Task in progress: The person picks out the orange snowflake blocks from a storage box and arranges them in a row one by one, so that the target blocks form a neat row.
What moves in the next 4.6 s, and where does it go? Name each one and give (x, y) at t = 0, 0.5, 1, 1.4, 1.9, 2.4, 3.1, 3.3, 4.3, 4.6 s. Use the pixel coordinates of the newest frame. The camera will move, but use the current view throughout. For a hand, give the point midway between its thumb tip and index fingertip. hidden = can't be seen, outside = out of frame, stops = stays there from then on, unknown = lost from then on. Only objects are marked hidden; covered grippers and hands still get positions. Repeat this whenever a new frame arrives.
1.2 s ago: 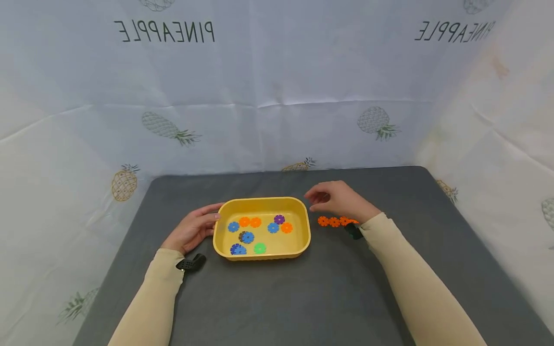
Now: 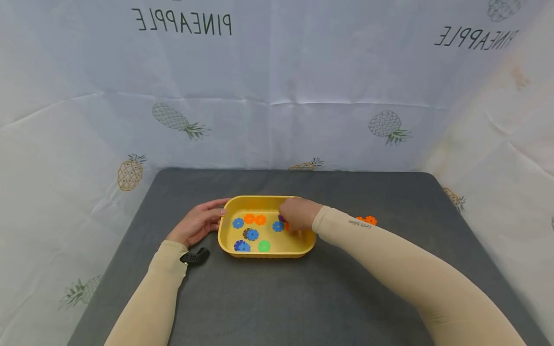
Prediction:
orange snowflake block: (287, 226) (288, 228) (287, 227) (288, 225) (308, 209) (363, 211) (386, 219) stops
right hand: (288, 229) (289, 233) (289, 233) (284, 230) (307, 215) (362, 214) (386, 221) (386, 221) (375, 210) (328, 198)

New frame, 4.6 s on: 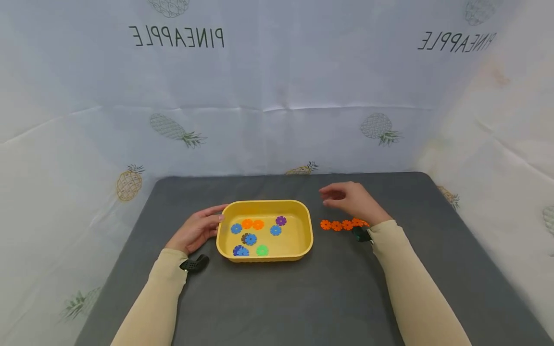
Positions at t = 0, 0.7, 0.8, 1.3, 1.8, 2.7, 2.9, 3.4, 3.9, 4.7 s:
orange snowflake block: (258, 224) (258, 224) (258, 224) (257, 224) (259, 226) (287, 202) (310, 200) (370, 208) (392, 215) (391, 217)
right hand: (323, 200) (255, 227) (255, 228) (256, 232) (259, 231) (285, 205) (308, 203) (369, 210) (391, 216) (392, 218)

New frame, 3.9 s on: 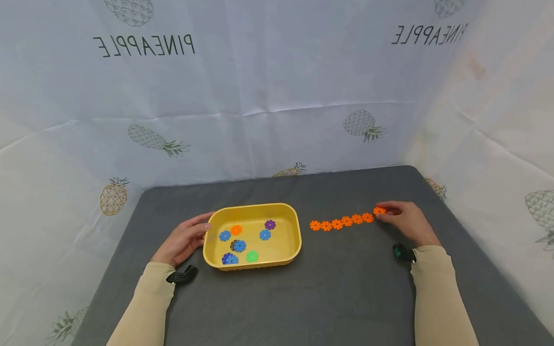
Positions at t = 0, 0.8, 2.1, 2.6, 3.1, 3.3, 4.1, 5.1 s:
orange snowflake block: (236, 230) (236, 230) (236, 230) (236, 230) (235, 230) (235, 231) (247, 216) (361, 204)
right hand: (378, 213) (379, 215) (270, 207) (226, 232) (227, 235) (228, 236) (239, 221) (360, 205)

